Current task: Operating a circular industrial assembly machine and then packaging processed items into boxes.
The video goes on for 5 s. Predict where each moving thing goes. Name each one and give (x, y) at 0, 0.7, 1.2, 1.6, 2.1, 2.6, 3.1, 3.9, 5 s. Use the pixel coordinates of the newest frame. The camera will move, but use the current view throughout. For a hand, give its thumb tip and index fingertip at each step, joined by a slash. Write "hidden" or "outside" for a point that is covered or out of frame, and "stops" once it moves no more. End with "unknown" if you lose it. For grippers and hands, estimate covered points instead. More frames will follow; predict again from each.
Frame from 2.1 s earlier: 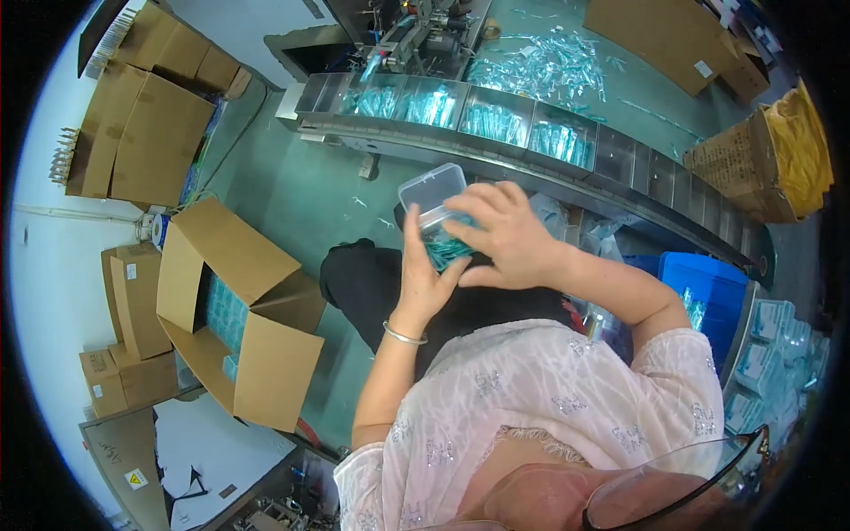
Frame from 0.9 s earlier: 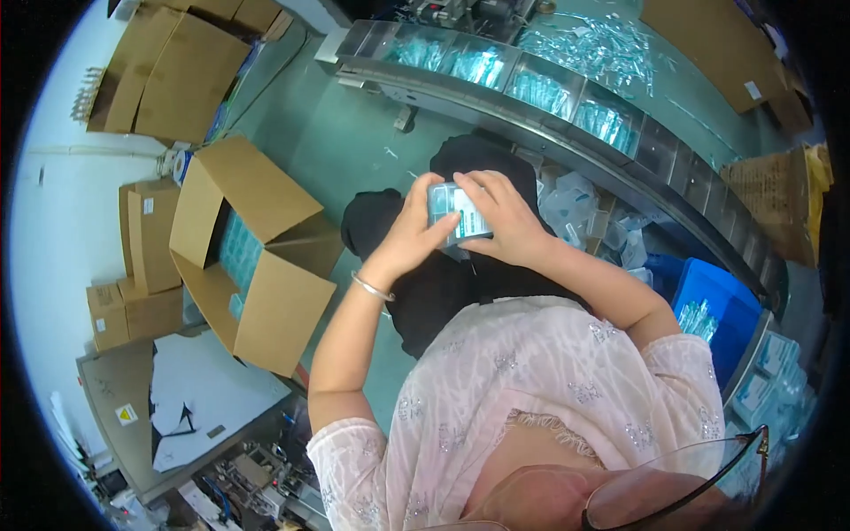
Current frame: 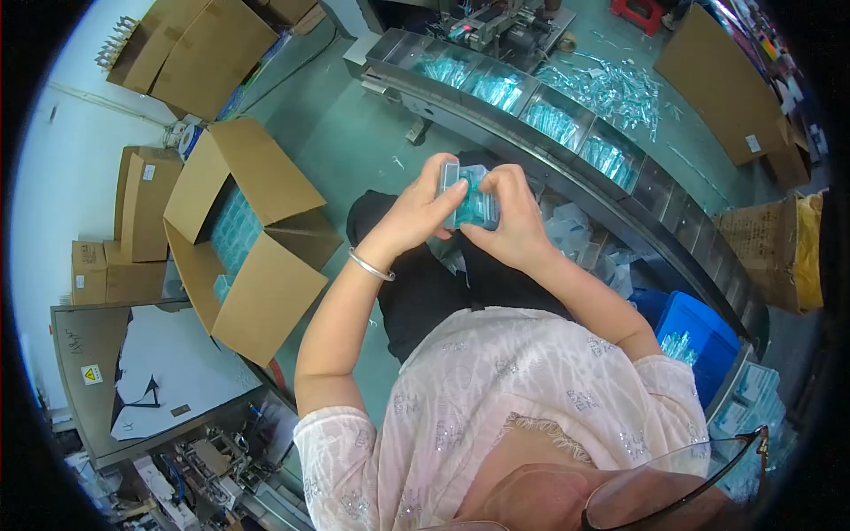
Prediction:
clear plastic case with teal picks: (469, 196) (469, 208) (462, 210) (226, 226) hidden hidden hidden hidden hidden
clear hinged plastic case: hidden hidden hidden hidden hidden (621, 260) (555, 223) (467, 232) (517, 174)
bunch of teal wrapped picks: (607, 159) (607, 159) (607, 159) (607, 159) (607, 159) (607, 159) (607, 159) (592, 144) (514, 175)
left hand: (466, 182)/(458, 163) (458, 186)/(444, 155) (458, 210)/(438, 172) (241, 245)/(215, 231) (233, 277)/(230, 267) (250, 217)/(239, 206) (533, 249)/(568, 178) (462, 261)/(446, 203) (511, 211)/(505, 145)
right hand: (475, 221)/(488, 180) (470, 248)/(477, 209) (470, 242)/(473, 182) (561, 196)/(564, 179) (582, 279)/(589, 271) (612, 268)/(625, 267) (582, 231)/(582, 218) (581, 124)/(612, 147) (498, 205)/(529, 154)

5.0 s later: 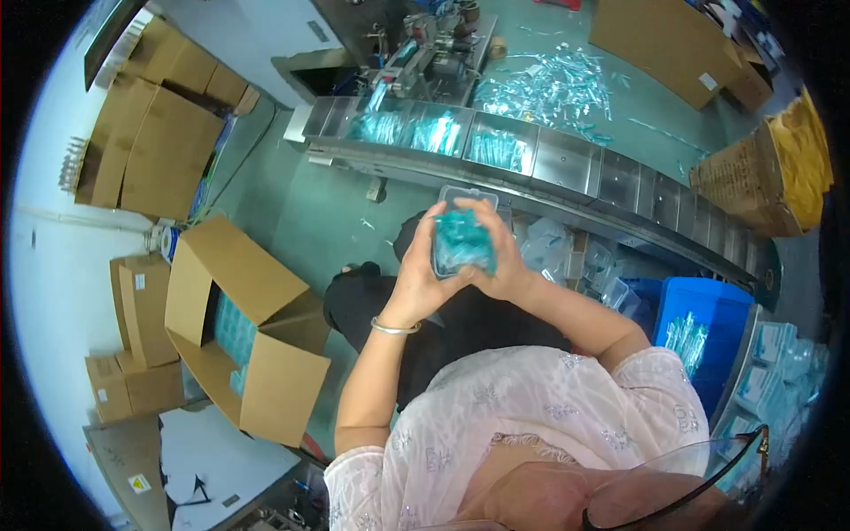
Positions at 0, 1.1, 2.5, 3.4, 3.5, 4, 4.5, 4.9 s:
clear hinged plastic case: (464, 236) (424, 245) (425, 253) (420, 287) (418, 287) (407, 286) (397, 287) (400, 283)
bunch of teal wrapped picks: (462, 236) (426, 268) (436, 263) hidden hidden hidden hidden hidden
left hand: (468, 274)/(444, 211) (452, 278)/(396, 223) (435, 289)/(398, 244) (433, 306)/(401, 262) (427, 302)/(397, 261) (401, 285)/(385, 255) (407, 294)/(375, 255) (396, 278)/(380, 252)
right hand: (451, 276)/(467, 216) (436, 261)/(431, 248) (457, 279)/(447, 238) (435, 312)/(407, 251) (433, 312)/(403, 251) (421, 309)/(393, 254) (414, 311)/(382, 252) (411, 305)/(383, 254)

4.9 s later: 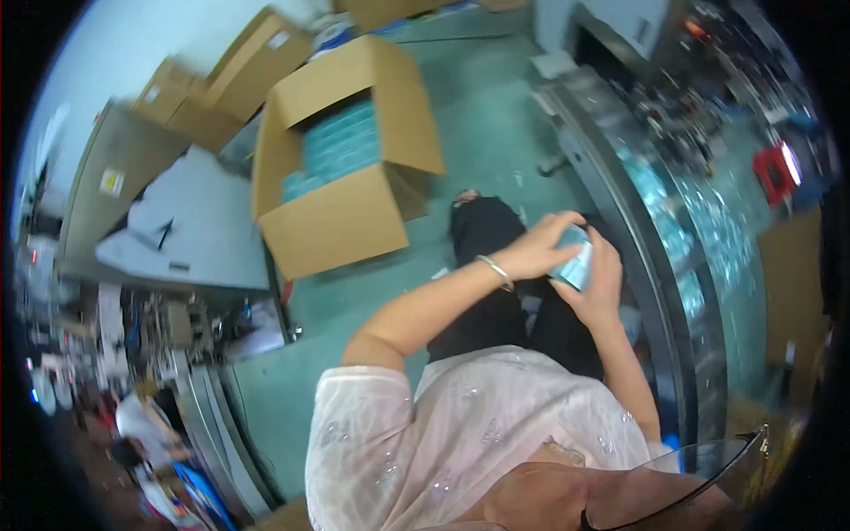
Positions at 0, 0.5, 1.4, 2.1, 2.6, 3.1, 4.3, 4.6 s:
clear hinged plastic case: hidden hidden (633, 382) (674, 330) (580, 263) (594, 287) (630, 254) (629, 266)
bunch of teal wrapped picks: (689, 292) (689, 292) (689, 292) (689, 292) (680, 281) (697, 283) (621, 271) (624, 275)
left hand: (575, 252)/(577, 221) (327, 139)/(313, 117) (367, 145)/(370, 137) (636, 346)/(672, 339) (568, 291)/(574, 223) (576, 313)/(592, 246) (615, 293)/(626, 213) (606, 281)/(611, 229)
right hand: (559, 280)/(592, 228) (651, 322)/(647, 313) (623, 390)/(634, 390) (679, 338)/(670, 336) (683, 269)/(682, 286) (695, 271)/(704, 279) (620, 298)/(641, 255) (627, 288)/(663, 256)

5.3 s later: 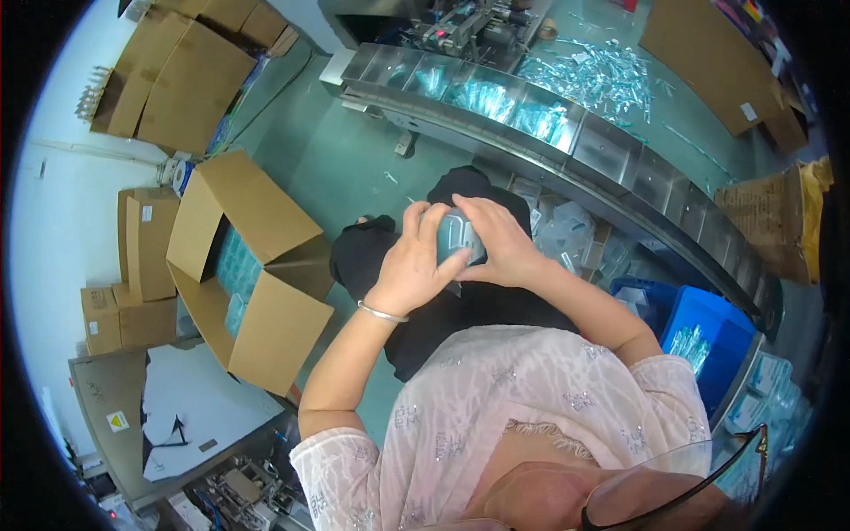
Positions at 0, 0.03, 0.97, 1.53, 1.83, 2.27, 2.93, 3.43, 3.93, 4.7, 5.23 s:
clear hinged plastic case: (458, 239) (456, 237) (431, 229) (224, 268) hidden hidden hidden hidden hidden hidden hidden
clear hinged plastic case: hidden hidden hidden hidden hidden hidden (601, 272) (611, 255) (421, 150) (393, 162) (474, 174)
bunch of teal wrapped picks: (542, 122) (542, 122) (542, 122) (542, 122) (542, 122) (542, 122) (542, 122) (542, 122) (538, 121) (531, 115) (484, 152)
left hand: (468, 260)/(447, 209) (462, 256)/(442, 209) (393, 211)/(417, 189) (240, 277)/(211, 269) (253, 308)/(248, 294) (243, 283)/(240, 273) (266, 257)/(263, 239) (451, 198)/(465, 164) (421, 161)/(399, 129) (387, 167)/(363, 143) (477, 210)/(476, 140)
right hand: (465, 273)/(459, 199) (463, 271)/(456, 200) (454, 257)/(434, 182) (539, 173)/(542, 141) (585, 226)/(590, 220) (620, 273)/(628, 265) (603, 264)/(617, 262) (629, 257)/(629, 251) (529, 115)/(567, 121) (511, 101)/(546, 115) (464, 189)/(507, 129)

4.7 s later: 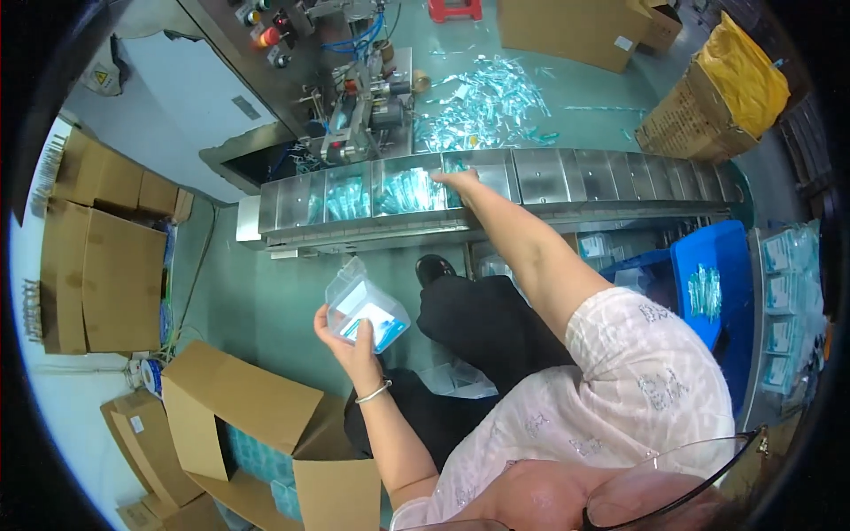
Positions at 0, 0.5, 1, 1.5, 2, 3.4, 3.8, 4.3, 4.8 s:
clear hinged plastic case: (365, 311) (463, 292) (481, 291) (461, 299) (484, 327) (423, 355) (443, 356) (457, 355) (468, 351)
bunch of teal wrapped picks: (454, 179) (468, 272) (496, 302) (473, 307) (484, 329) hidden hidden hidden hidden
left hand: (363, 320)/(324, 305) (482, 323)/(448, 259) (503, 319)/(482, 288) (493, 327)/(423, 288) (487, 344)/(462, 323) (439, 353)/(377, 348) (455, 363)/(389, 329) (442, 365)/(403, 325) (476, 360)/(431, 326)
right hand: (430, 177)/(466, 170) (467, 317)/(477, 235) (533, 328)/(527, 248) (516, 324)/(497, 269) (499, 314)/(484, 283) (457, 362)/(428, 315) (458, 351)/(436, 307) (474, 373)/(453, 320) (474, 361)/(456, 326)

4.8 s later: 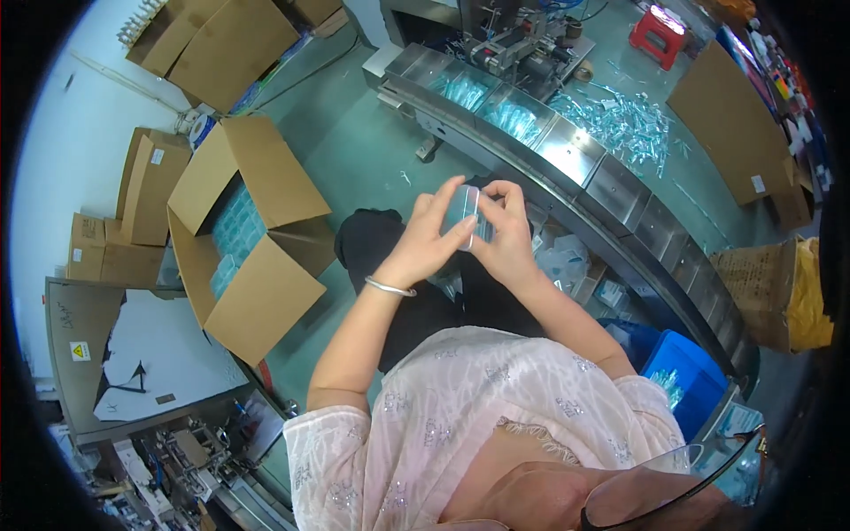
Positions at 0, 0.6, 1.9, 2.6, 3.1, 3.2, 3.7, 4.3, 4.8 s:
clear hinged plastic case: (470, 218) (464, 234) (474, 238) (468, 234) (401, 210) (391, 214) (411, 223) (379, 234) (362, 244)
left hand: (471, 223)/(461, 179) (461, 242)/(449, 201) (468, 245)/(455, 198) (468, 246)/(450, 199) (379, 196)/(384, 194) (372, 200)/(371, 192) (431, 247)/(384, 190) (394, 265)/(356, 228) (371, 251)/(353, 240)
right hand: (467, 233)/(477, 192) (467, 269)/(469, 204) (474, 251)/(482, 217) (469, 270)/(480, 206) (481, 218)/(488, 175) (465, 220)/(469, 170) (426, 235)/(433, 181) (388, 252)/(391, 213) (375, 258)/(374, 197)

